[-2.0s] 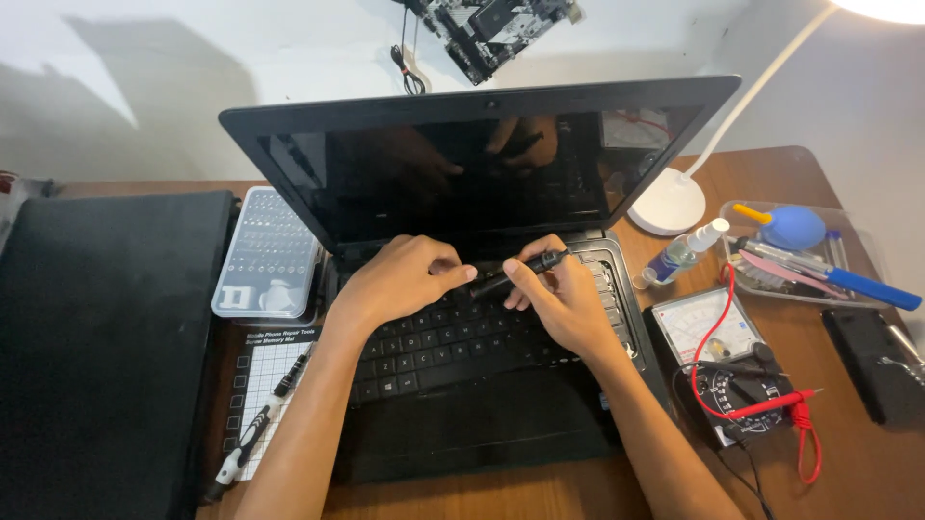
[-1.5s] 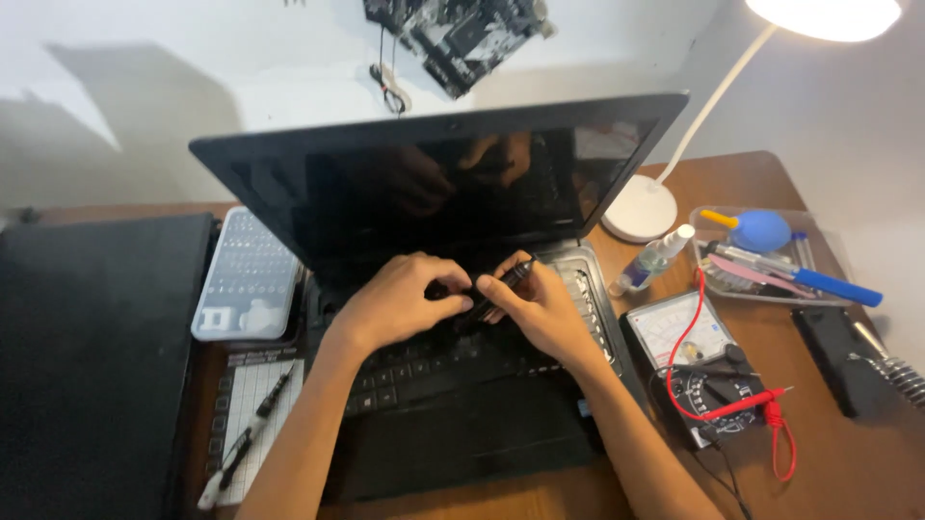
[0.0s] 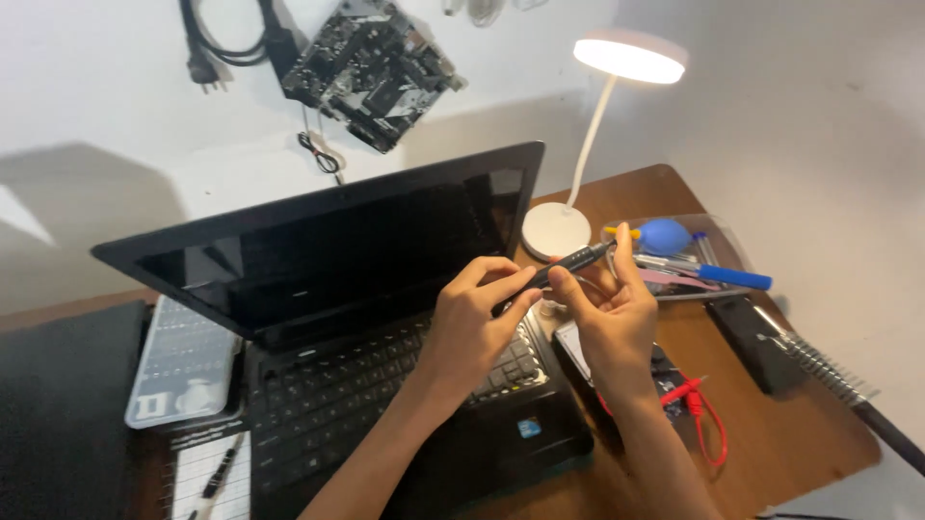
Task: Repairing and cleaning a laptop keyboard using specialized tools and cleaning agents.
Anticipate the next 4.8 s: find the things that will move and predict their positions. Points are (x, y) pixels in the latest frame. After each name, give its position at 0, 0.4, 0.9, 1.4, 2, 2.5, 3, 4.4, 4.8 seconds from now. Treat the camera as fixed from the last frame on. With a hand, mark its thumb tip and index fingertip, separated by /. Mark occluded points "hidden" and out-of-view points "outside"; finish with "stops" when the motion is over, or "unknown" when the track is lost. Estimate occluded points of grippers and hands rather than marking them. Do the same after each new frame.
black dusting brush: (564, 267) (646, 255) (674, 257) (677, 252) (637, 257) stops
small clear spray bottle: (564, 275) (564, 275) (564, 275) (564, 275) (564, 275) (558, 274) (528, 276) (420, 353) (416, 365)
black laptop keyboard: (397, 396) (397, 396) (397, 396) (397, 396) (397, 396) (393, 375) (385, 372) (370, 381) (364, 381)
left hand: (539, 294)/(536, 268) (612, 289)/(615, 283) (638, 273)/(633, 272) (628, 268)/(633, 264) (613, 291)/(606, 295) (423, 339)/(411, 324) (406, 415)/(386, 340) (339, 322)/(351, 327) (338, 315)/(351, 338)
right hand: (554, 272)/(622, 222) (644, 255)/(695, 228) (659, 251)/(680, 250) (651, 236)/(685, 247) (609, 252)/(609, 241) (539, 287)/(568, 212) (506, 288)/(561, 238) (393, 383)/(375, 303) (392, 388)/(369, 329)

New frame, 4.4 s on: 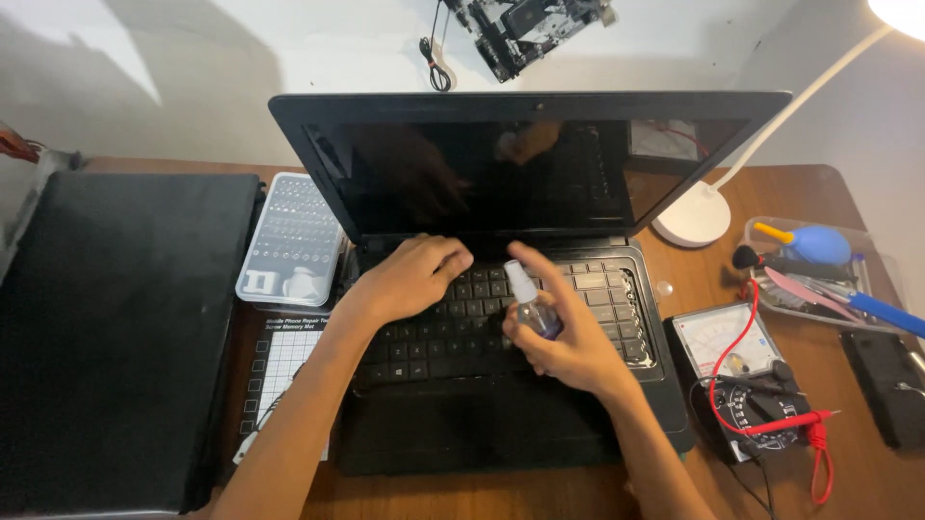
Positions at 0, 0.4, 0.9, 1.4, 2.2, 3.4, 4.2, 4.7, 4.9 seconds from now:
small clear spray bottle: (533, 308) (524, 319) (500, 321) (485, 309) (479, 313) (605, 304) (653, 313) (581, 342) (545, 345)
left hand: (468, 256)/(470, 263) (474, 248)/(468, 275) (457, 202)/(471, 259) (457, 201)/(471, 260) (449, 194)/(473, 259) (490, 251)/(474, 261) (486, 241)/(477, 261) stops
right hand: (515, 332)/(513, 244) (508, 336)/(499, 270) (502, 327)/(479, 278) (492, 310)/(471, 272) (493, 308)/(453, 269) (604, 324)/(599, 268) (650, 340)/(657, 274) (586, 363)/(570, 305) (559, 371)/(533, 316)

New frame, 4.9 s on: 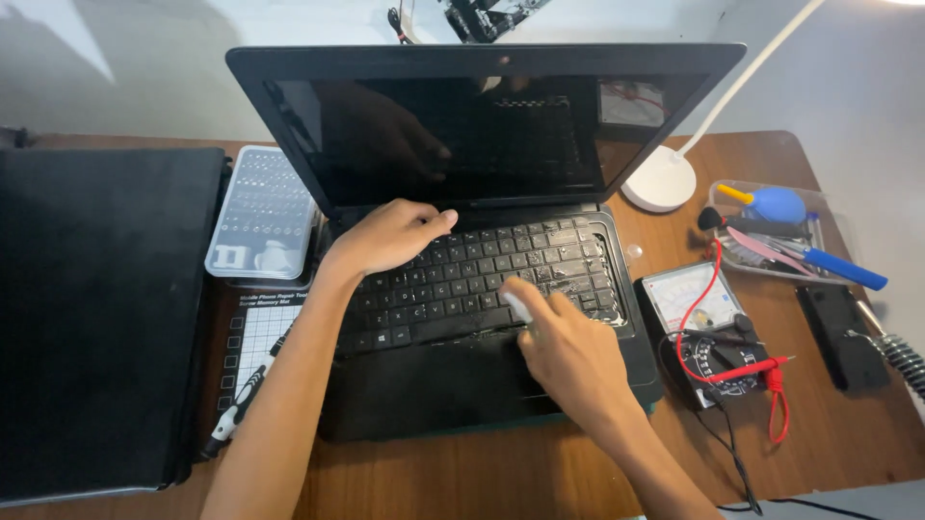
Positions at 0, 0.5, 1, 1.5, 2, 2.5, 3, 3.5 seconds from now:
small clear spray bottle: (520, 311) (584, 282) (678, 234) (675, 212) (667, 222) (658, 225) stops
white-bristled toothbrush: (743, 253) (743, 253) hidden hidden hidden (733, 248) (745, 240) (763, 233)
left hand: (454, 213)/(450, 236) (469, 257)/(451, 244) (665, 247)/(681, 206) (694, 219)/(688, 202) (677, 229)/(664, 212) (676, 269)/(702, 267) (695, 261)/(712, 262) (690, 255)/(713, 249)
right hand: (533, 333)/(507, 281) (560, 295)/(580, 257) (656, 242)/(698, 212) (674, 222)/(696, 209) (674, 247)/(707, 211) (744, 279)/(727, 256) (743, 264)/(727, 259) (762, 249)/(764, 255)

